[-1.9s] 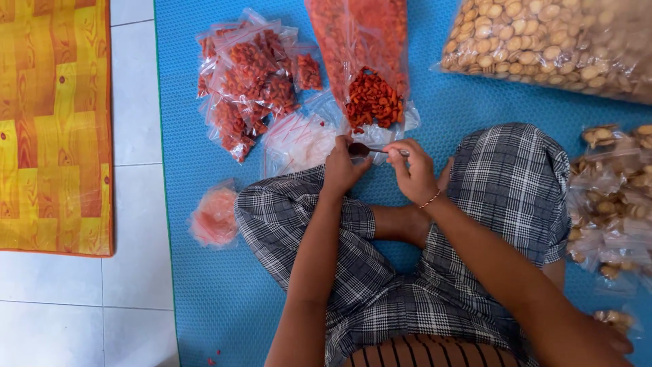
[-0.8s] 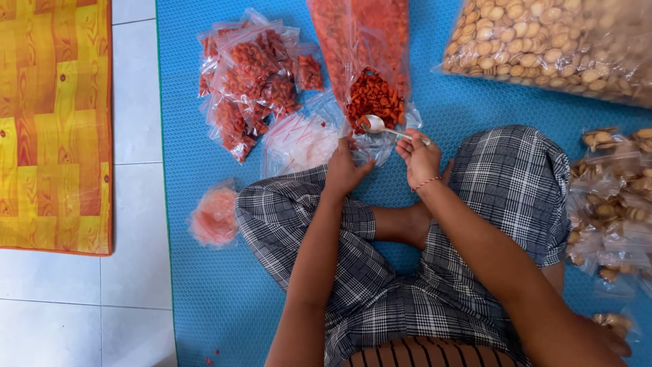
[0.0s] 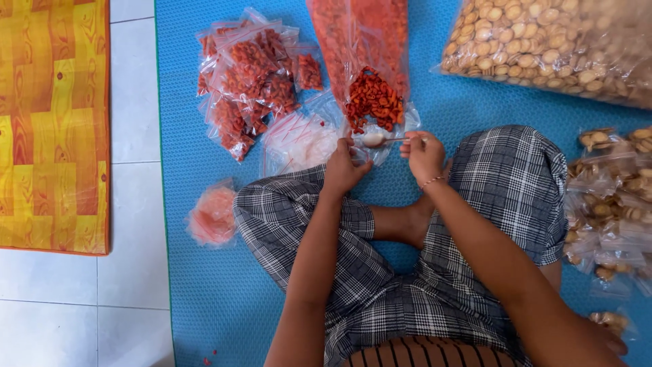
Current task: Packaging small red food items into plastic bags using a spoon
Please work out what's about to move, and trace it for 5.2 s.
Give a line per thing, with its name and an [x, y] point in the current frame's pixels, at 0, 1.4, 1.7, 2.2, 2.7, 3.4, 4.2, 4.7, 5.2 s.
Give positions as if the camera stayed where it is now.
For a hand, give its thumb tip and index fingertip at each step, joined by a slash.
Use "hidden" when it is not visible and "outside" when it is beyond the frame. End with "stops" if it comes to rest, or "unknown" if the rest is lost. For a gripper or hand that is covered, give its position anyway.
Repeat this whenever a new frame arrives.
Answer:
metal spoon: [389, 141] [381, 147] [406, 135] [409, 131] [395, 138] [390, 133] [383, 132] [391, 132] [387, 138]
right hand: [416, 138]/[408, 136] [406, 138]/[398, 140] [433, 127]/[423, 130] [430, 130]/[423, 130] [422, 137]/[413, 135] [422, 130]/[411, 133] [404, 135]/[400, 132] [427, 127]/[413, 128] [414, 136]/[405, 137]

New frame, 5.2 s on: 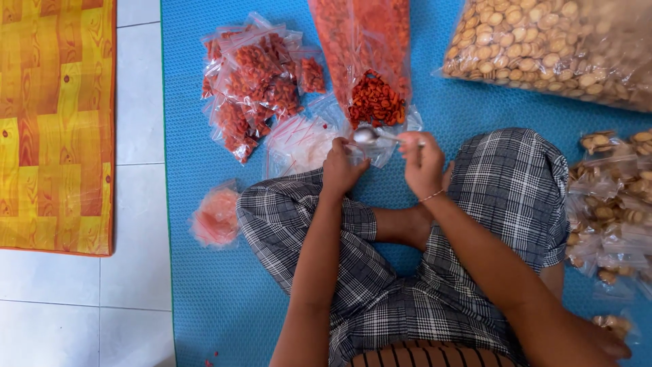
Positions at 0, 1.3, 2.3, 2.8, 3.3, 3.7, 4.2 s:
metal spoon: [385, 138] [392, 128] [401, 130] [395, 132] [400, 128] [399, 131] [389, 143]
left hand: [370, 161]/[347, 144] [373, 165]/[350, 145] [372, 162]/[359, 142] [362, 161]/[354, 133] [371, 163]/[362, 139] [371, 167]/[362, 142] [374, 162]/[357, 136]
right hand: [412, 136]/[403, 137] [421, 128]/[408, 127] [416, 133]/[414, 129] [404, 140]/[400, 135] [418, 132]/[412, 129] [420, 131]/[412, 130] [411, 132]/[401, 139]

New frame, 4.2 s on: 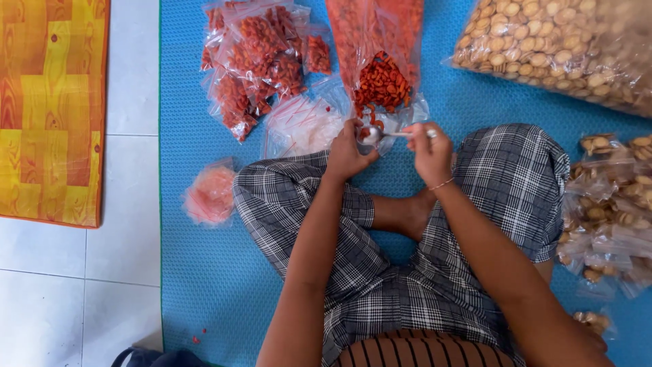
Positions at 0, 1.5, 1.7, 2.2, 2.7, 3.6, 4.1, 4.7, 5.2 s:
metal spoon: [394, 135] [391, 127] [390, 133] [384, 139] [391, 129] [392, 122] [375, 141] [410, 102] [398, 91]
left hand: [377, 153]/[361, 125] [364, 157]/[355, 128] [364, 157]/[353, 127] [373, 155]/[357, 128] [369, 154]/[354, 127] [370, 154]/[350, 120] [374, 151]/[354, 125] stops
right hand: [417, 125]/[407, 131] [413, 130]/[405, 127] [410, 132]/[400, 130] [407, 131]/[397, 137] [414, 130]/[404, 127] [417, 125]/[407, 122] [389, 136]/[381, 139] [411, 123]/[410, 114] [401, 127]/[401, 97]

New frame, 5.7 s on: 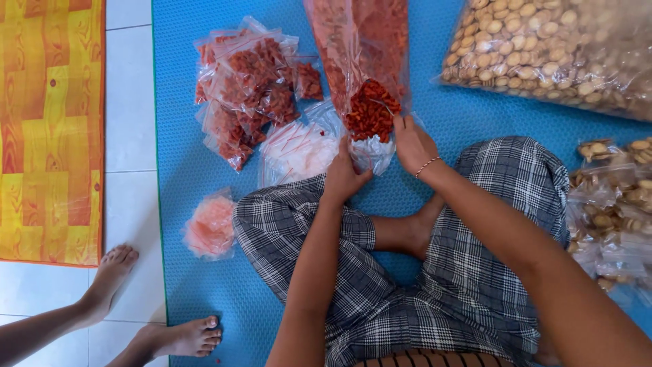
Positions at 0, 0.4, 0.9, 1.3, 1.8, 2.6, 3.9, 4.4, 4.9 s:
metal spoon: [388, 109] [370, 126] [394, 119] [393, 120] [400, 147] [394, 155] [391, 157] [399, 145] [406, 140]
small clear zip bag: [360, 161] [360, 160] [361, 164] [361, 164] [360, 164] [363, 168] [351, 163] [341, 162] [363, 166]
left hand: [373, 170]/[347, 137] [372, 170]/[345, 135] [373, 172]/[346, 135] [374, 174]/[346, 136] [372, 175]/[350, 140] [371, 180]/[358, 153] [359, 171]/[344, 146] [337, 157]/[320, 128] [377, 180]/[361, 149]
right hand: [403, 136]/[396, 126] [385, 145]/[379, 137] [409, 147]/[403, 136] [400, 149]/[393, 126] [412, 171]/[407, 147] [400, 165]/[398, 157] [403, 163]/[401, 164] [416, 145]/[414, 142] [434, 137]/[423, 135]

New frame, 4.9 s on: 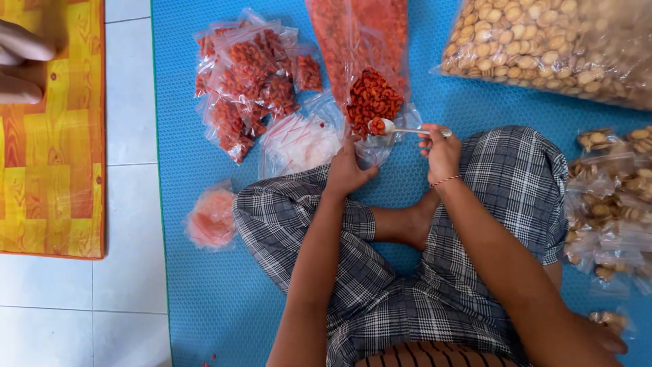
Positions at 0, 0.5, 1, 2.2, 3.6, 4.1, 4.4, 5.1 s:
metal spoon: [406, 131] [403, 137] [392, 141] [404, 129] [393, 138] [396, 133] [400, 128] [403, 137]
small clear zip bag: [364, 157] [363, 155] [363, 153] [359, 152] [358, 154] [365, 157] [362, 150] [338, 143]
left hand: [378, 170]/[362, 139] [376, 166]/[357, 137] [376, 164]/[357, 138] [371, 160]/[353, 137] [370, 164]/[355, 142] [377, 165]/[364, 143] [374, 154]/[356, 132] [342, 141]/[319, 119]
right hand: [435, 127]/[424, 126] [431, 126]/[420, 130] [410, 135]/[402, 136] [433, 124]/[422, 124] [414, 132]/[405, 132] [420, 132]/[413, 129] [428, 122]/[420, 122] [427, 133]/[417, 131]

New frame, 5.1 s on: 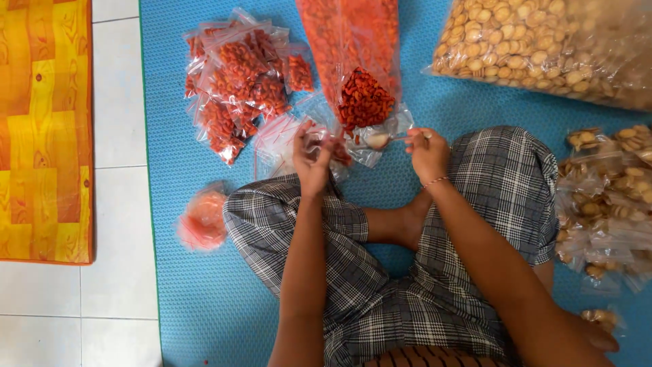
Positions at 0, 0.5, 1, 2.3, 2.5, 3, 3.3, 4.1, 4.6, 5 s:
metal spoon: [394, 139] [376, 140] [384, 138] [398, 122] [403, 122] [402, 122] [405, 121] [400, 129] [385, 137] [394, 131]
small clear zip bag: [328, 146] [332, 151] [347, 152] [354, 159] [352, 158] [353, 159] [353, 158] [349, 148] [337, 152] [348, 151]
left hand: [332, 143]/[309, 121] [347, 156]/[334, 136] [357, 162]/[341, 140] [367, 172]/[354, 150] [366, 167]/[351, 144] [368, 169]/[353, 147] [368, 165]/[351, 143] [359, 156]/[347, 134] [352, 151]/[334, 129] [362, 158]/[345, 137]
right hand: [418, 134]/[408, 133] [399, 140]/[391, 135] [407, 132]/[398, 132] [416, 127]/[410, 123] [424, 125]/[415, 122] [427, 122]/[417, 120] [433, 120]/[422, 118] [423, 122]/[414, 125] [410, 133]/[403, 131] [417, 127]/[408, 126]

